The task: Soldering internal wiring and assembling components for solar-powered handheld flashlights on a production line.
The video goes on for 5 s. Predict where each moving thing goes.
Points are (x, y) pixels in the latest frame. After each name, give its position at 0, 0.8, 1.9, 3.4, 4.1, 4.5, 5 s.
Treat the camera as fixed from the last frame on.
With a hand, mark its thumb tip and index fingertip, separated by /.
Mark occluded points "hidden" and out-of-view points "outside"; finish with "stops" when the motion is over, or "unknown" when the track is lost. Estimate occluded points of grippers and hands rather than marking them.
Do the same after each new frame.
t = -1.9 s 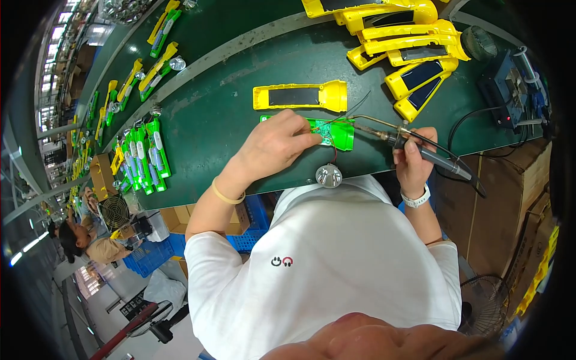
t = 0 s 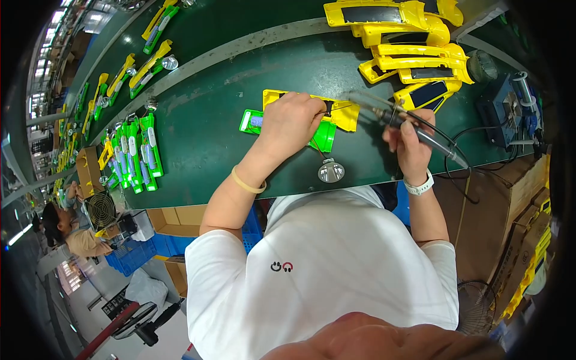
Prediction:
soldering iron: (414, 131) (410, 126) (362, 134) (396, 97) (371, 98) stops
yellow solar panel shell: (315, 107) (323, 120) (300, 117) (308, 123) (196, 25) (189, 32) (189, 32)
green flashlight body: (292, 129) (295, 139) (295, 143) (286, 145) (195, 37) (185, 48) (185, 48)
yellow solar panel shell: (373, 13) (373, 13) (373, 13) (320, 61) (305, 76) (302, 87) (309, 89)
green flashlight body: hidden hidden hidden hidden outside outside (268, 93)
left hand: (320, 115)/(319, 111) (326, 130)/(320, 124) (282, 116)/(280, 114) (279, 108)/(283, 97) (190, 58)/(187, 38) outside (239, 97)/(250, 70)
right hand: (401, 124)/(407, 120) (390, 114)/(392, 108) (337, 131)/(351, 126) (390, 89)/(392, 74) (366, 98)/(367, 86) (368, 99)/(367, 89) (363, 92)/(363, 86)

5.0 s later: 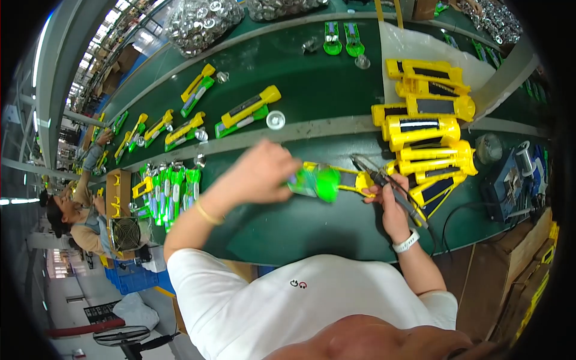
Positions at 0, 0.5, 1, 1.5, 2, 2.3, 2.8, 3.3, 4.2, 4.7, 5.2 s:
soldering iron: (394, 191) (422, 203) (419, 214) (407, 225) (401, 229) (396, 230) (418, 226) (426, 213) (404, 221) (399, 218) (407, 212)
yellow solar panel shell: (342, 179) (336, 189) (336, 189) (336, 189) (336, 189) (336, 189) (336, 189) (336, 189) (333, 199) stops
green flashlight body: (311, 183) (325, 215) (325, 216) (326, 217) (328, 216) (327, 216) (329, 216) (326, 216) (315, 217) stops
left hand: (286, 181)/(299, 160) (271, 216)/(271, 199) (291, 226)/(294, 213) (322, 232)/(321, 227) (325, 229)/(332, 224) (325, 229)/(331, 225) (329, 227)/(333, 222) (347, 209)/(346, 203) (338, 214)/(340, 209) (340, 211)/(340, 208) (343, 210)/(342, 206)
right hand: (385, 186)/(385, 179) (427, 200)/(421, 189) (430, 217)/(422, 203) (399, 226)/(401, 213) (385, 229)/(394, 224) (379, 228)/(388, 225) (409, 221)/(412, 216) (420, 204)/(423, 195) (392, 219)/(399, 215) (385, 217)/(394, 213) (390, 212)/(399, 207)

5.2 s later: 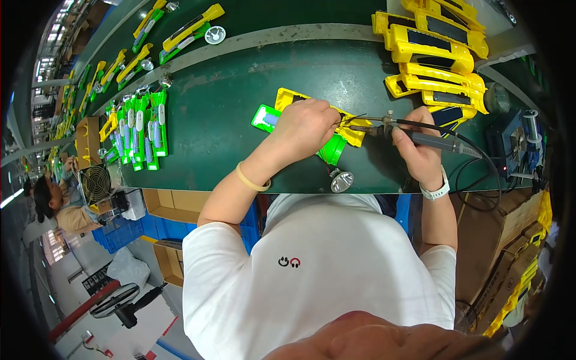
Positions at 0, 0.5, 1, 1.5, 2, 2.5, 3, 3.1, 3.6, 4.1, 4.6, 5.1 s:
soldering iron: (414, 137) (428, 133) (409, 130) (409, 132) (371, 138) (365, 136) (363, 133) (372, 137) (508, 127) (503, 76) (436, 123) (394, 121)
yellow solar panel shell: (321, 115) (322, 115) (326, 120) (330, 123) (314, 118) (310, 120) (311, 120) (316, 122) (321, 124) (318, 125) (318, 122) (258, 41)
green flashlight body: (299, 134) (300, 134) (304, 140) (304, 147) (304, 147) (304, 147) (304, 147) (304, 147) (304, 147) (304, 147) (299, 145) (256, 56)
yellow solar panel shell: (450, 31) (450, 31) (450, 31) (450, 31) (450, 31) (450, 31) (450, 31) (450, 31) (450, 31) (446, 30) (370, 81) (329, 86)
left hand: (333, 127)/(332, 122) (335, 127)/(334, 122) (339, 132)/(336, 129) (306, 125)/(305, 112) (290, 116)/(290, 115) (288, 117)/(287, 116) (285, 116)/(284, 116) (285, 115)/(285, 115) (283, 117)/(283, 115) (282, 117)/(280, 116) (292, 116)/(297, 105) (238, 72)/(237, 49)
right hand: (393, 133)/(404, 130) (422, 126)/(426, 121) (401, 119)/(401, 114) (398, 123)/(403, 118) (349, 132)/(362, 127) (344, 134)/(358, 129) (341, 132)/(354, 129) (356, 134)/(368, 131) (509, 120)/(510, 114) (496, 55)/(497, 49) (436, 131)/(445, 107) (387, 116)/(388, 105)

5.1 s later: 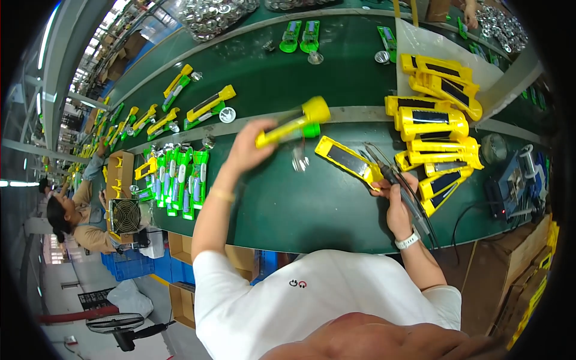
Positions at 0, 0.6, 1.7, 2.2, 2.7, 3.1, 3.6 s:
soldering iron: (400, 189) (395, 187) (401, 182) (416, 190) (442, 210) (440, 224) (428, 218)
yellow solar panel shell: (292, 122) (269, 74) stops
green flashlight body: (290, 134) (267, 85) stops
yellow solar panel shell: (348, 162) (344, 164) (348, 160) (359, 167) (354, 175) (349, 176) (342, 171)
green flashlight body: (290, 36) (281, 39) (243, 163) (240, 170) stops
green flashlight body: (310, 36) (300, 38) (263, 184) (310, 194) (358, 203) (353, 202) (348, 197)
left hand: (273, 146)/(274, 126) (304, 33)/(285, 30) (262, 183)/(248, 178) (292, 192)/(304, 174) (302, 189)/(302, 171) (330, 205)/(339, 178) (330, 199)/(328, 187)
right hand: (394, 186)/(396, 175) (392, 193)/(394, 183) (396, 179)/(398, 171) (406, 181)/(407, 172) (444, 207)/(444, 196) (444, 219)/(439, 208) (417, 212)/(424, 206)

